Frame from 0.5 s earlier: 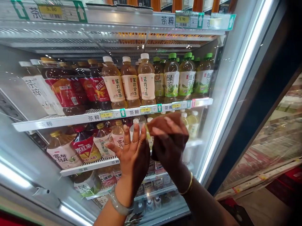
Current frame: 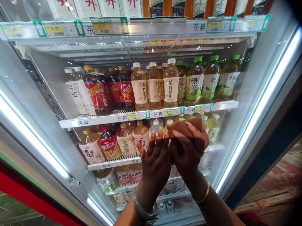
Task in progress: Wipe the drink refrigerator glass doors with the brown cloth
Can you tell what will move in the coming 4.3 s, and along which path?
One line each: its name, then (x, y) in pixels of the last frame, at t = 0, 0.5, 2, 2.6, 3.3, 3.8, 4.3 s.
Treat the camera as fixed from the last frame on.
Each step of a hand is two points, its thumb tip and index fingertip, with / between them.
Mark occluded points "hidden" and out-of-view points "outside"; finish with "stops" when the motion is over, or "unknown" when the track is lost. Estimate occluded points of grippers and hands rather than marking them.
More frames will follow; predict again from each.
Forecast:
brown cloth: (185, 128) (177, 124) (133, 138) (104, 142) (87, 154) (85, 162) (97, 165)
left hand: (165, 149)/(167, 135) (150, 150)/(148, 135) (111, 163)/(100, 151) (92, 169)/(74, 158) (75, 171)/(51, 163) (79, 175)/(59, 165) (86, 178)/(70, 171)
right hand: (174, 139)/(174, 134) (169, 136)/(167, 131) (129, 151)/(120, 146) (98, 161)/(88, 155) (79, 174)/(65, 171) (76, 182)/(63, 180) (91, 182)/(77, 182)

